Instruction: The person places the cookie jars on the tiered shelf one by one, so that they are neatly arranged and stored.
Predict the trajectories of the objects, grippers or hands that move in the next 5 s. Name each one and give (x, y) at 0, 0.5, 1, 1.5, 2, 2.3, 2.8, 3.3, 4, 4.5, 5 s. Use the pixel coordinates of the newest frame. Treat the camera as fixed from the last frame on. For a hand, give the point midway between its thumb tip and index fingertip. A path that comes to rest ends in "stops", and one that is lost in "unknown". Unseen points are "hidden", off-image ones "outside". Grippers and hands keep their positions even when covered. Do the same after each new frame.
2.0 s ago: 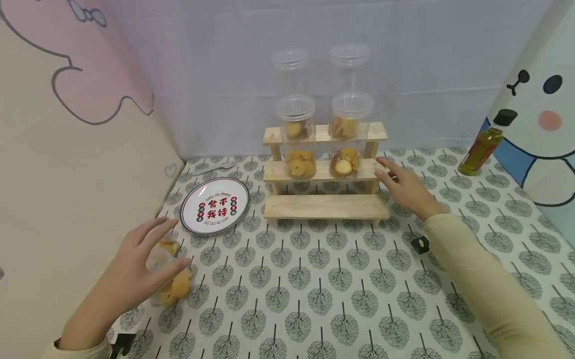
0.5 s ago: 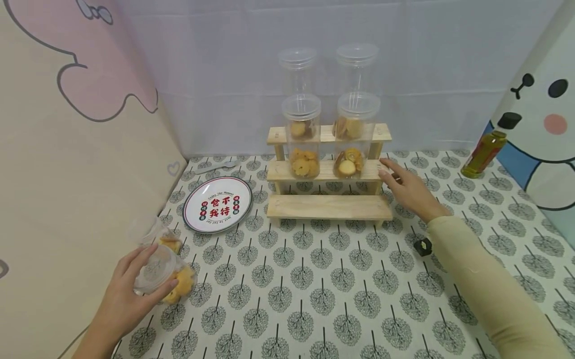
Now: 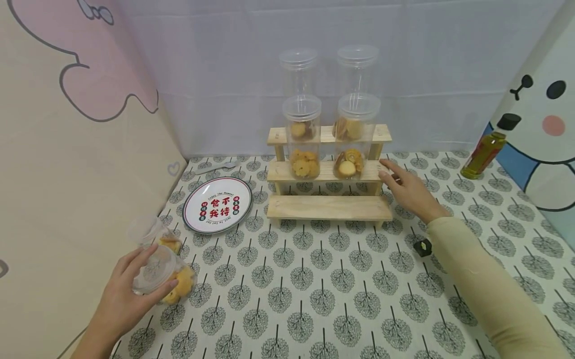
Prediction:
clear lidded cookie jar: (167, 276) (179, 268) (220, 239) (281, 211) (329, 196) (348, 192) (359, 194) stops
left hand: (165, 262) (179, 256) (225, 229) (288, 205) (340, 187) (358, 185) (371, 188) (370, 190) (370, 189) (368, 188) (318, 194)

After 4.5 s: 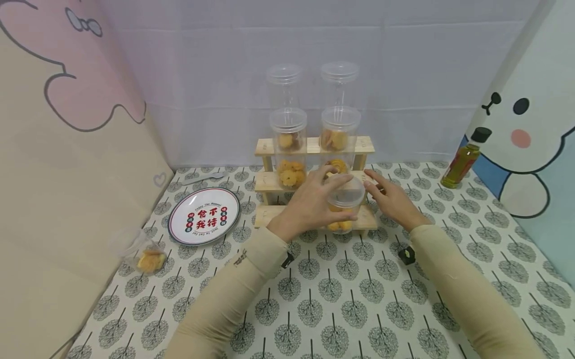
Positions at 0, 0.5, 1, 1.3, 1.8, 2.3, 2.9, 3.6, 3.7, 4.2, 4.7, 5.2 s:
small clear lidded cookie jar: (143, 254) (143, 254) (143, 254) (143, 254) (143, 254) (145, 251) (144, 250) (156, 247) (163, 243) (187, 235) (229, 222) (272, 208)
left hand: (353, 196) (305, 202) (210, 216) (167, 230) (137, 239) (136, 244) (135, 241) (152, 236) (159, 234) (185, 230) (228, 215) (274, 202)

